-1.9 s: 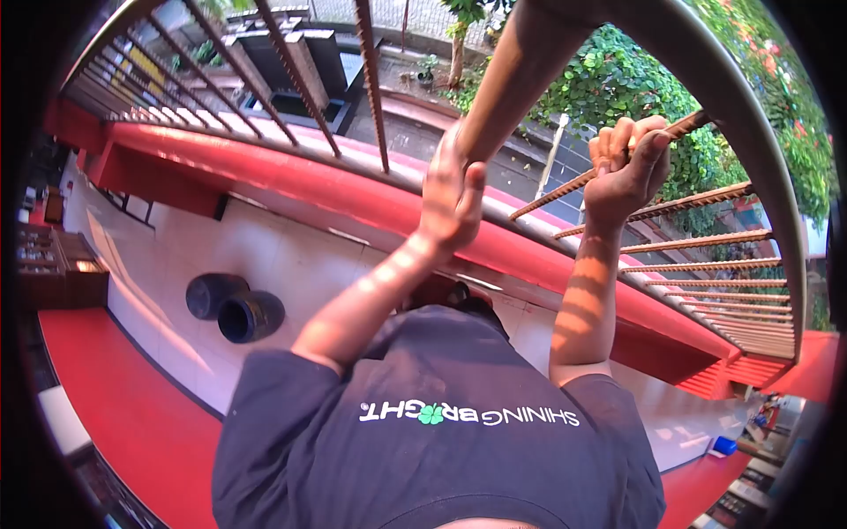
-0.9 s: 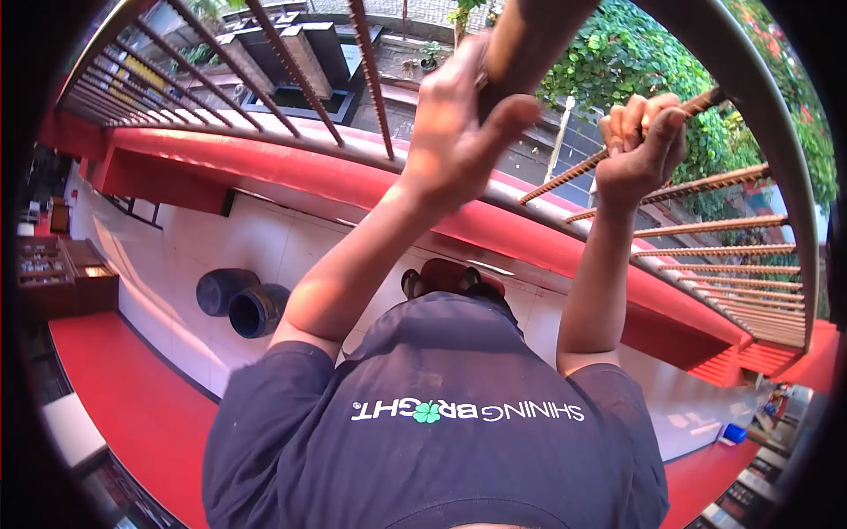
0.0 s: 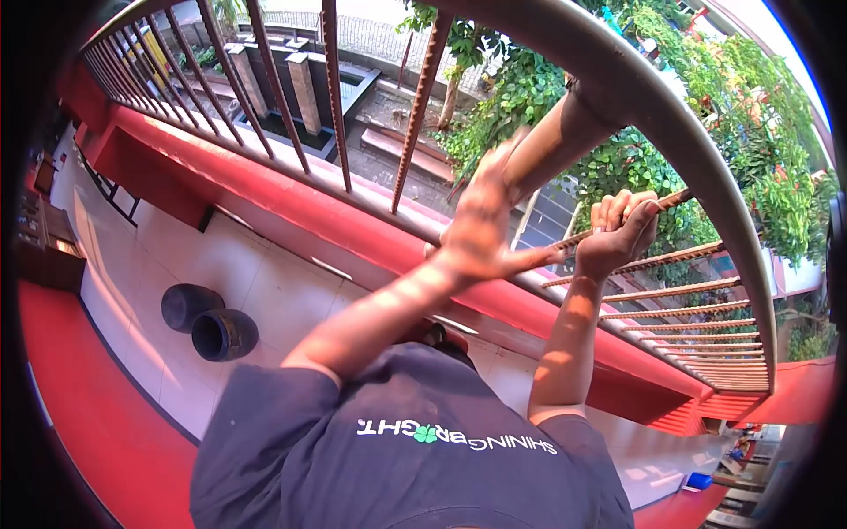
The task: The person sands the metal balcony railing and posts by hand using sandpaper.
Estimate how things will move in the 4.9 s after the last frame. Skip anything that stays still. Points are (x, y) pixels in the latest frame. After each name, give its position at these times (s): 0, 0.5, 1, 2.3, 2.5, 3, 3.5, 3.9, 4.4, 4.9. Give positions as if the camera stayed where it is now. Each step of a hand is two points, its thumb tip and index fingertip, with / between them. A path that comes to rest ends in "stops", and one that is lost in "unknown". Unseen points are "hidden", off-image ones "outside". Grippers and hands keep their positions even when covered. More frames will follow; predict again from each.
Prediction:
small piece of brown sandpaper: hidden hidden hidden (487, 215) (543, 151) (545, 138) (459, 238) (462, 226) (460, 206) (447, 219)
left hand: (563, 254)/(514, 133) (556, 239)/(496, 160) (552, 225)/(503, 160) (533, 242)/(483, 180) (581, 213)/(534, 123) (582, 209)/(530, 125) (492, 257)/(451, 224) (515, 248)/(458, 199) (527, 247)/(468, 191) (495, 259)/(445, 216)

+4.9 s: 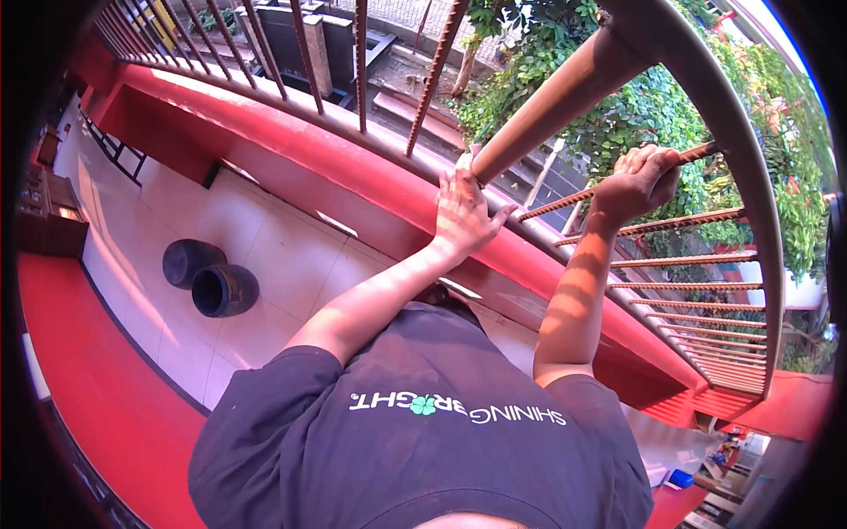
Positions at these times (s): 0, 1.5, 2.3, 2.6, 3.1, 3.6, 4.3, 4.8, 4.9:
small piece of brown sandpaper: (464, 161) hidden hidden (462, 174) (464, 172) (448, 205) (460, 186) (706, 69) (731, 86)
left hand: (511, 207)/(463, 157) (520, 160)/(526, 140) (490, 190)/(483, 142) (478, 219)/(458, 163) (492, 226)/(458, 161) (450, 220)/(443, 198) (476, 202)/(466, 182) (697, 112)/(690, 48) (710, 122)/(720, 58)
right hand: (677, 152)/(645, 161) (672, 155)/(643, 158) (673, 155)/(643, 160) (672, 153)/(643, 157) (673, 155)/(645, 161) (671, 156)/(642, 160) (659, 152)/(635, 157) stops

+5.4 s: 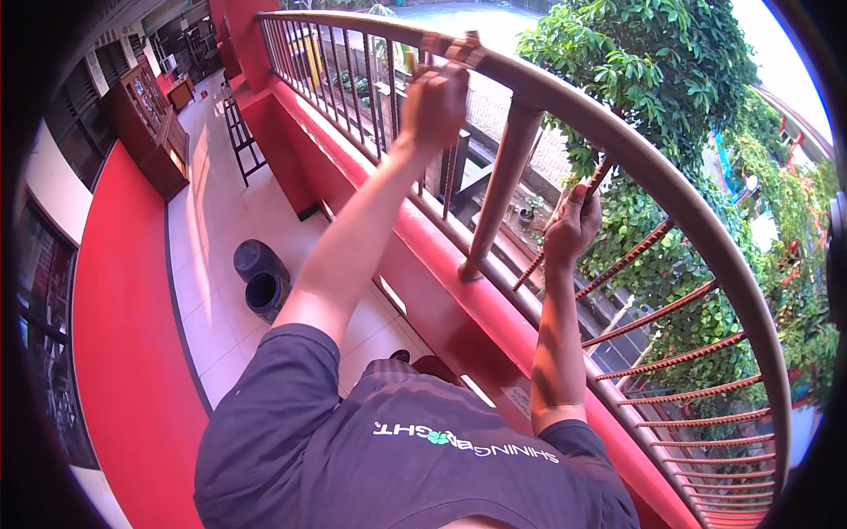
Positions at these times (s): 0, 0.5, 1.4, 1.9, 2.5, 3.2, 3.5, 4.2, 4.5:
small piece of brown sandpaper: (457, 49) (412, 28) (546, 87) (501, 46) (575, 77) (493, 46) (457, 29) (605, 184) (404, 17)
left hand: (476, 86)/(473, 86) (427, 39)/(429, 38) (492, 81)/(523, 84) (472, 55)/(497, 53) (550, 79)/(556, 85) (474, 71)/(503, 43) (447, 78)/(465, 52) (529, 151)/(551, 135) (400, 55)/(415, 30)

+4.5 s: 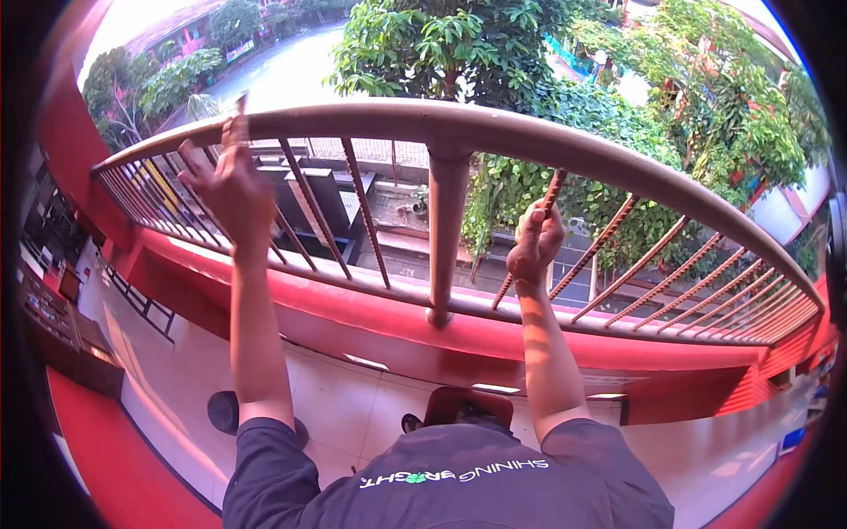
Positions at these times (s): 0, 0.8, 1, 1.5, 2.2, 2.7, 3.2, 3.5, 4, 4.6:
small piece of brown sandpaper: (242, 107) (438, 319) (428, 284) (428, 240) (428, 213) (444, 182) (452, 209) (444, 212) (453, 264) (458, 287)
left hand: (260, 158)/(262, 117) (432, 331)/(439, 323) (401, 300)/(397, 284) (364, 198)/(375, 195) (363, 196)/(377, 212) (358, 195)/(376, 209) (354, 197)/(379, 206) (356, 197)/(378, 211) stops
right hand: (536, 211)/(529, 215) (443, 331)/(435, 311) (455, 296)/(428, 281) (447, 266)/(424, 251) (439, 280)/(417, 239) (445, 270)/(431, 224) (432, 271)/(441, 213) (399, 271)/(446, 210) (405, 286)/(461, 245) (400, 288)/(459, 275)

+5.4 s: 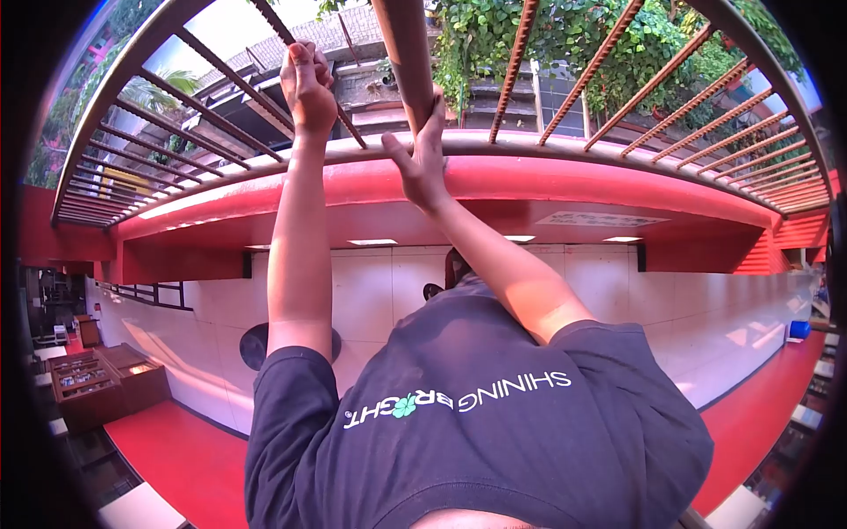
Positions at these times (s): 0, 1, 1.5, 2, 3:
small piece of brown sandpaper: (438, 95) (440, 122) (430, 126) (419, 130) outside
left hand: (290, 45)/(315, 64) (273, 17)/(277, 38) unknown
right hand: (381, 141)/(443, 100) (420, 126)/(437, 112) unknown

